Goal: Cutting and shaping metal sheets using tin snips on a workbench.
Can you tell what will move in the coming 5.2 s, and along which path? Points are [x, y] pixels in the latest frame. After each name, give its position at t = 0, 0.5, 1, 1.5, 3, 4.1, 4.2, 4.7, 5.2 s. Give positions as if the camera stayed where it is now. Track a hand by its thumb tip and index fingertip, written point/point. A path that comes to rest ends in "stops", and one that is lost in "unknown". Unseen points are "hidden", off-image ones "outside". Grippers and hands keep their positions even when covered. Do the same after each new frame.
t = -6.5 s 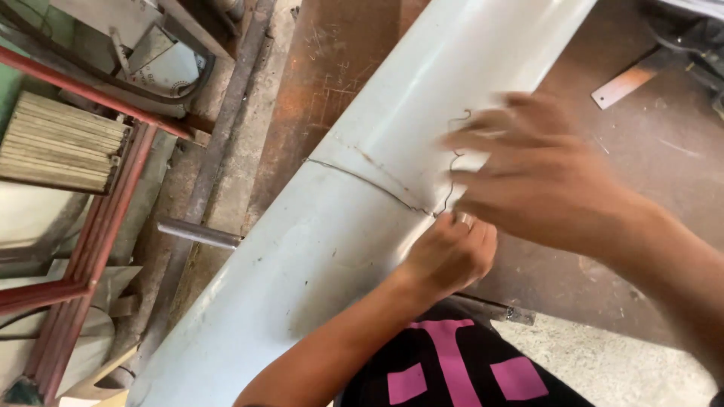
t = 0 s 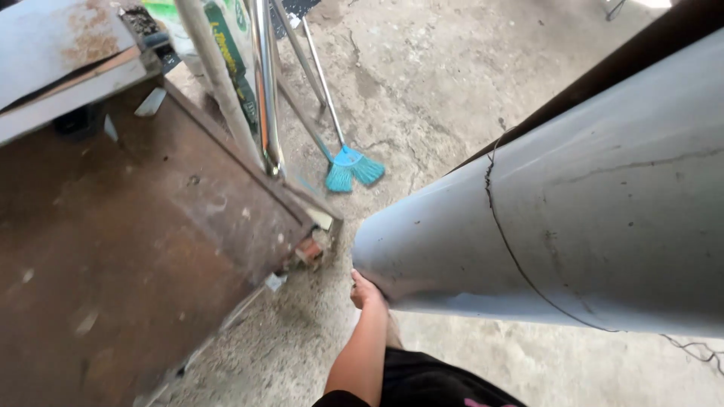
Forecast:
rolled pale blue metal sheet: [554, 232] [494, 127] [429, 13] [392, 28] [414, 101] [400, 90] [405, 97] [393, 89] [385, 78]
left hand: [354, 266]/[365, 280] [388, 97]/[421, 126] [382, 41]/[381, 61] [365, 44]/[367, 61] outside outside outside outside outside

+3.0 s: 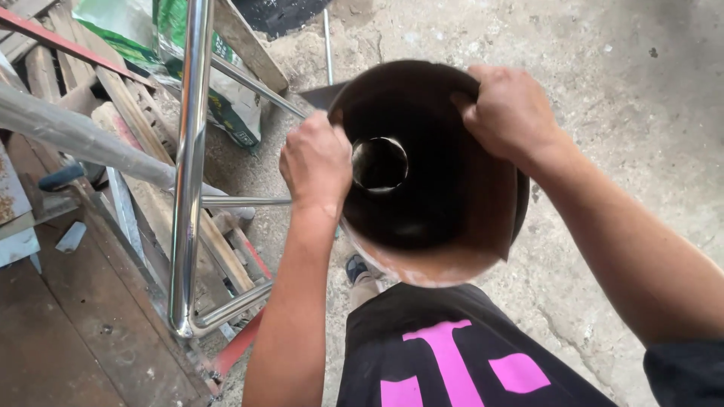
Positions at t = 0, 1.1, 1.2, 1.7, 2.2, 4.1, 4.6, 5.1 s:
rolled pale blue metal sheet: [430, 175] [428, 146] [430, 156] [421, 140] [415, 125] [369, 152] stops
left hand: [327, 121]/[331, 130] [329, 92]/[334, 103] [329, 93]/[334, 105] [327, 63]/[326, 72] [329, 44]/[331, 61] outside unknown
right hand: [462, 81]/[470, 101] [450, 98]/[463, 74] [444, 105]/[460, 88] [435, 74]/[461, 85] [470, 87]/[468, 114] [283, 290]/[290, 284] [123, 367]/[133, 353] [32, 372]/[56, 353]

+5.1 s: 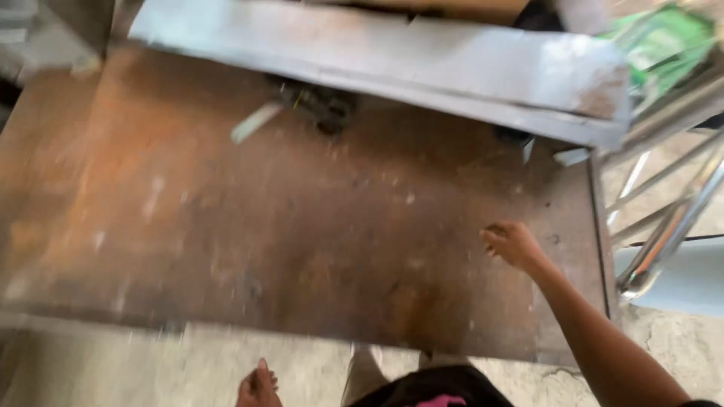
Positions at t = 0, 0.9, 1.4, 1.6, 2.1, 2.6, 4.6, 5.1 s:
stack of pale blue metal strips: [379, 62] [394, 92] [373, 85] [372, 117] [361, 236] [350, 214] [368, 168] [368, 168]
long shiny steel strip: hidden hidden hidden hidden hidden hidden [344, 263] [210, 298]
left hand: [258, 364]/[259, 369] [341, 73]/[335, 91] [341, 49]/[329, 72] [338, 81]/[325, 95] [302, 228]/[305, 234] [333, 230]/[347, 259] [262, 257]/[270, 278] [181, 307]/[203, 307]
right hand: [479, 232]/[482, 232] [578, 75]/[595, 96] unknown

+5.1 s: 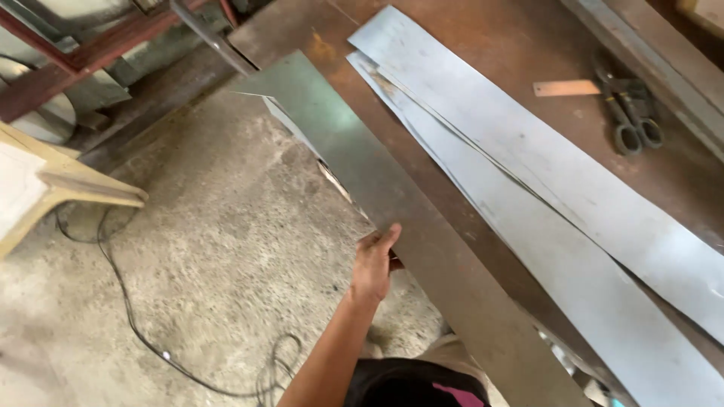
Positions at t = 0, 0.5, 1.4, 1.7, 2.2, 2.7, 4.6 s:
long shiny steel strip: [419, 237] [218, 95] outside outside outside outside outside
left hand: [397, 226]/[400, 235] [166, 62]/[191, 88] outside outside/[244, 3] outside outside [360, 73]/[357, 80]

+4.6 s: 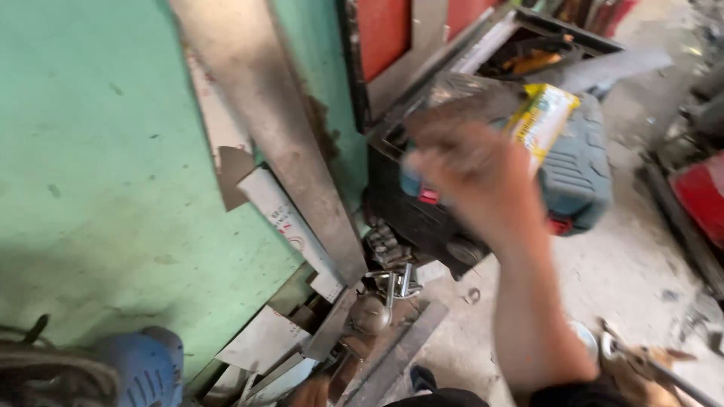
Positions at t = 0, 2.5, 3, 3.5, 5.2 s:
long shiny steel strip: [277, 130] [345, 183] [346, 193] hidden hidden
right hand: [413, 165]/[428, 131] [354, 125]/[405, 65] [342, 117]/[392, 62] outside/[2, 23] unknown

